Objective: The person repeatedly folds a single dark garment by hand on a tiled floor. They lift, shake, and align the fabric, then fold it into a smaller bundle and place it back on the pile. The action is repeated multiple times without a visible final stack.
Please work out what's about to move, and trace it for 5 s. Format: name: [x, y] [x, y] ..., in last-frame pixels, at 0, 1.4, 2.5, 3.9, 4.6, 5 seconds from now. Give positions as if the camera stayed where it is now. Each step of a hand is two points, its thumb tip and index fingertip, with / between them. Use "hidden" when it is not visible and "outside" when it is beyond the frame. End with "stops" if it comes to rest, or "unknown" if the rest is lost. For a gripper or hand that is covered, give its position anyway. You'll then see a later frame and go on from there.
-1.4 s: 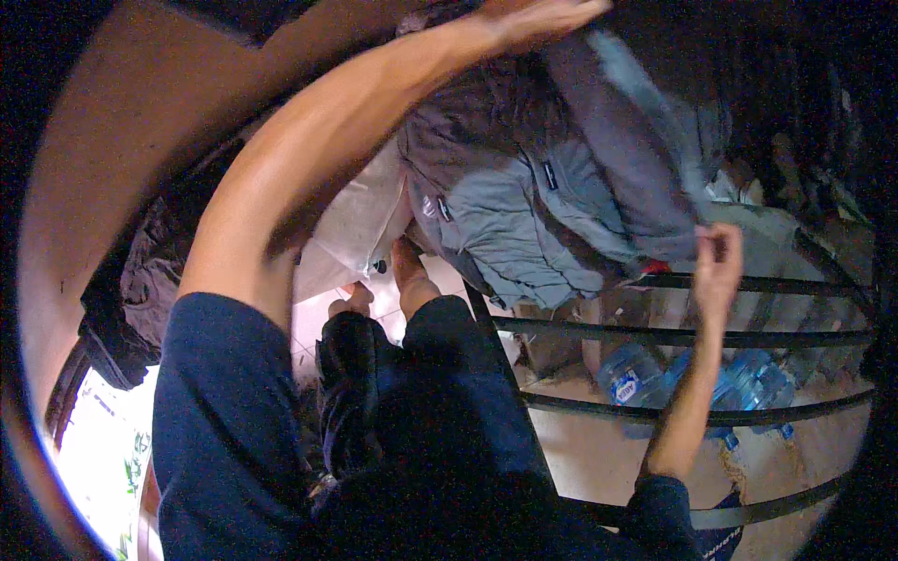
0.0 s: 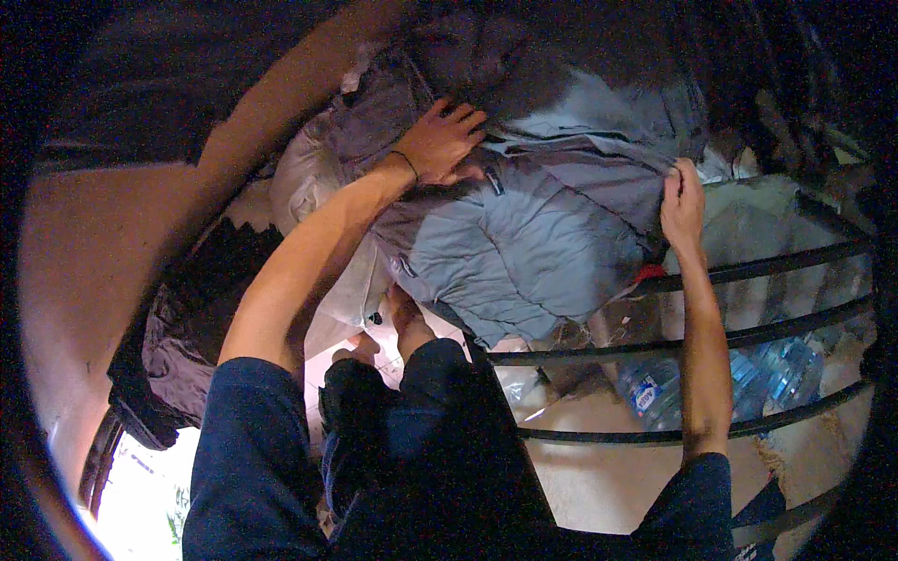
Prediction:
first bunch of grey T-shirts: [561, 175] [509, 181] [524, 166] [441, 211] [444, 222] [482, 151]
left hand: [470, 171]/[477, 133] [541, 278]/[530, 280] [549, 210]/[541, 214] [511, 280]/[501, 281] [479, 302]/[470, 309] [472, 277]/[456, 285]
right hand: [668, 167]/[673, 161] [602, 291]/[598, 266] [644, 264]/[648, 247] [556, 283]/[575, 258] [547, 306]/[566, 262] [618, 226]/[635, 196]

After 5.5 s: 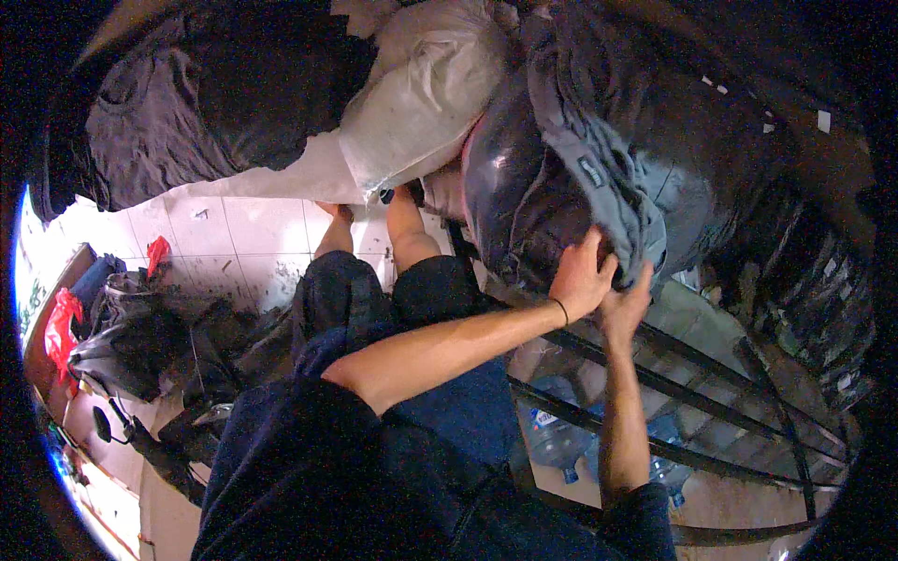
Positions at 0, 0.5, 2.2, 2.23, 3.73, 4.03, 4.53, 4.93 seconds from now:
first bunch of grey T-shirts: [589, 154] [584, 160] outside outside [560, 211] [555, 169] [558, 163] [576, 164]
left hand: [614, 259]/[601, 240] [590, 243]/[578, 238] unknown
right hand: [601, 275]/[632, 257] [594, 282]/[638, 259] [683, 540]/[721, 533] [654, 547]/[695, 537] [624, 311]/[632, 302] [595, 230]/[612, 234] [670, 213]/[674, 214] [672, 203]/[681, 206]

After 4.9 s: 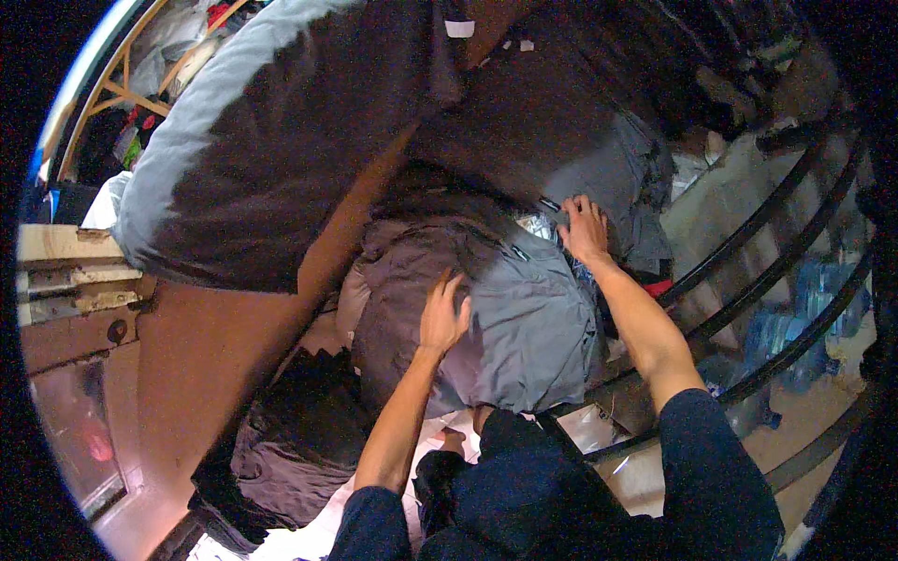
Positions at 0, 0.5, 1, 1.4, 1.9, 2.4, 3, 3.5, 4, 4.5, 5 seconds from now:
first bunch of grey T-shirts: [477, 309] [477, 309] [477, 309] [474, 321] [470, 335] [464, 327] [468, 361] [477, 319] [482, 276] [486, 274] [435, 347]
single grey T-shirt: [554, 140] [511, 220] outside [466, 340] [487, 311] hidden hidden hidden hidden hidden hidden
left hand: [468, 304]/[460, 280] [468, 289]/[450, 251] [218, 516]/[193, 490] [421, 234]/[419, 213] [442, 259]/[468, 201] [361, 265]/[375, 243] [295, 404]/[294, 376] [371, 369]/[370, 345] [457, 295]/[446, 269] [397, 289]/[401, 287] [329, 411]/[335, 402]
right hand: [566, 214]/[572, 205] [487, 335]/[498, 314] outside/[550, 551] [576, 331]/[591, 326] [547, 329]/[586, 296] [552, 353]/[553, 305] [655, 483]/[653, 452] [550, 411]/[550, 392] [489, 334]/[483, 308] [603, 327]/[626, 340] [569, 325]/[570, 315]

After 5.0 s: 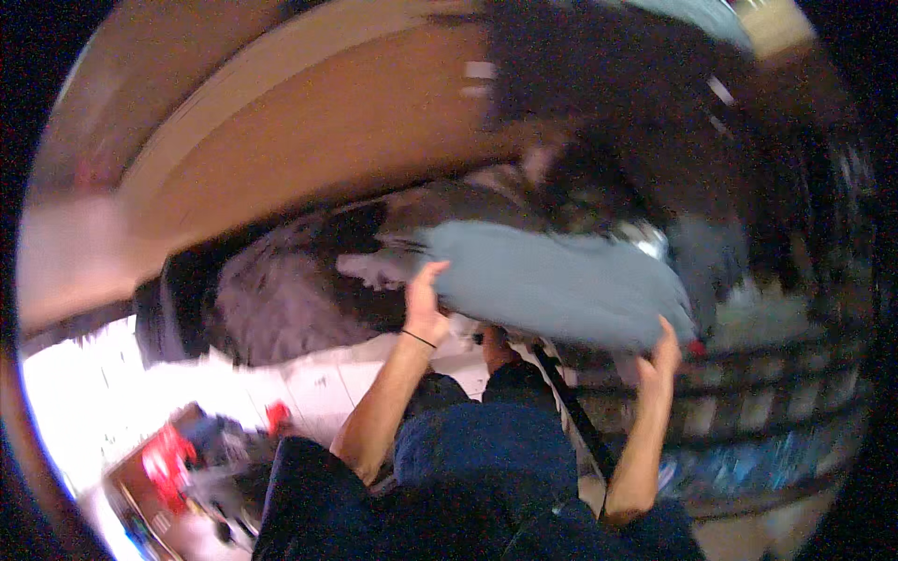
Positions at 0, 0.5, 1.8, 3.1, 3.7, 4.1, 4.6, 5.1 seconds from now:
first bunch of grey T-shirts: [547, 273] [286, 267] [360, 271] stops
second bunch of grey T-shirts: [688, 196] [688, 196] [688, 196] [689, 202] [646, 250] [636, 251] stops
left hand: [442, 260]/[447, 257] [140, 374]/[154, 338] [366, 347]/[364, 343] [660, 158]/[646, 154] [541, 238]/[521, 229] [598, 308]/[584, 311] [598, 308]/[588, 311] [609, 302]/[594, 296]
right hand: [662, 319]/[656, 317] [509, 335]/[494, 286] [605, 325]/[618, 320] [694, 262]/[707, 242] [603, 320]/[618, 301] [591, 318]/[605, 299] [642, 307]/[646, 299] [645, 308]/[646, 307]

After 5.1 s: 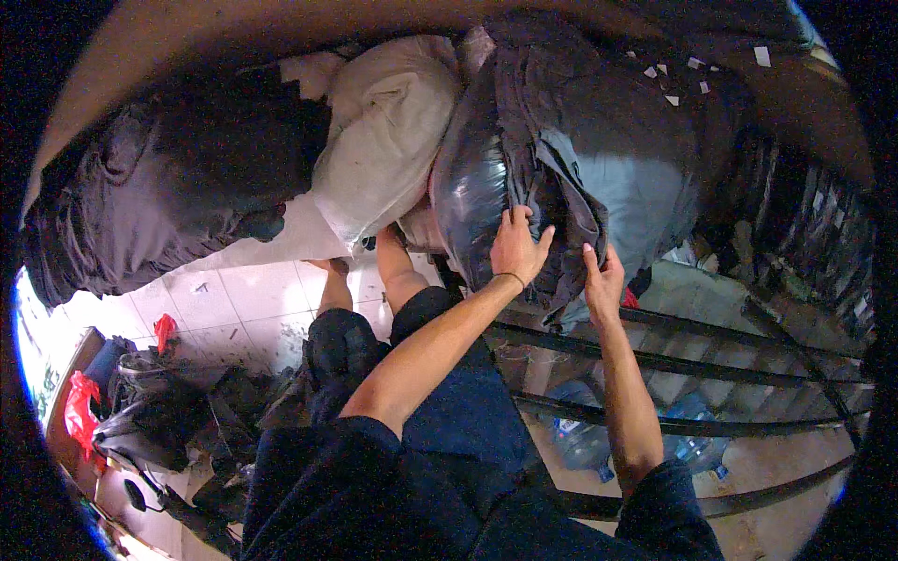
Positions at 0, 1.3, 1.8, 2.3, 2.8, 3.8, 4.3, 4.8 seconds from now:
second bunch of grey T-shirts: [589, 168] [582, 169] [578, 161] [581, 164] [571, 166] [578, 158] [598, 159] [618, 173]
left hand: [547, 224]/[528, 212] [534, 224]/[521, 207] [548, 220]/[539, 213] [564, 221]/[541, 208] [535, 221]/[514, 214] [547, 235]/[535, 222] [567, 239]/[554, 237] [538, 219]/[525, 203]
right hand: [592, 244]/[591, 241] [628, 228]/[628, 225] [590, 242]/[601, 230] [616, 230]/[611, 229] [575, 244]/[576, 236] [584, 246]/[590, 241] [565, 247]/[572, 234] [581, 239]/[594, 213]

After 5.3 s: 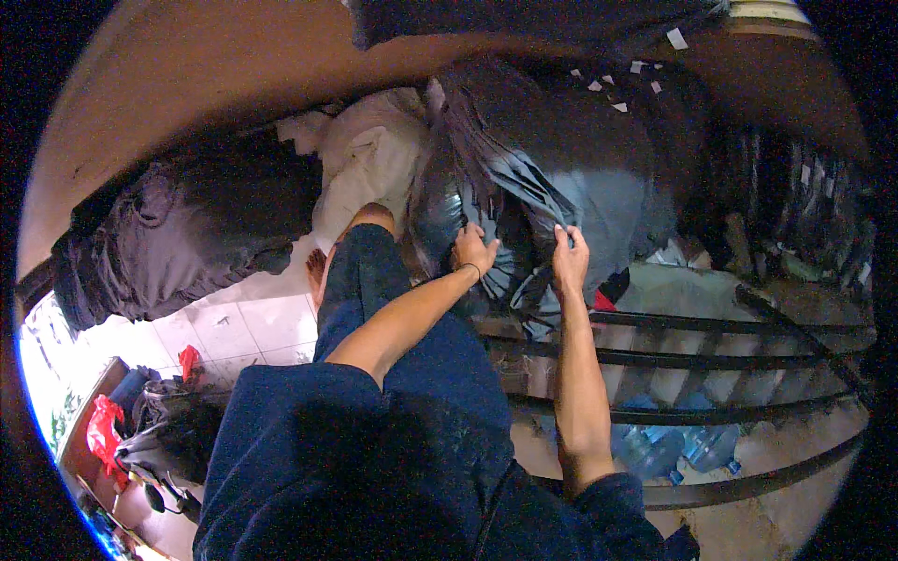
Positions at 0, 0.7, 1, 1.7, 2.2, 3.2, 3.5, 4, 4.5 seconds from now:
second bunch of grey T-shirts: [540, 182] [537, 181] [537, 177] [525, 181] [528, 178] [529, 171] [536, 175] [530, 171] [526, 166]
left hand: [493, 241]/[477, 233] [514, 222]/[496, 220] [498, 232]/[486, 229] [506, 224]/[489, 224] [488, 226]/[476, 223] [534, 226]/[519, 221] [482, 229]/[472, 224] [494, 213]/[483, 210] [548, 230]/[532, 209]
right hand: [559, 227]/[560, 232] [546, 243]/[557, 234] [556, 237]/[564, 231] [535, 246]/[550, 228] [553, 235]/[565, 227] [537, 258]/[557, 230] [561, 239]/[582, 214] [569, 234]/[583, 225] [536, 256]/[561, 230]

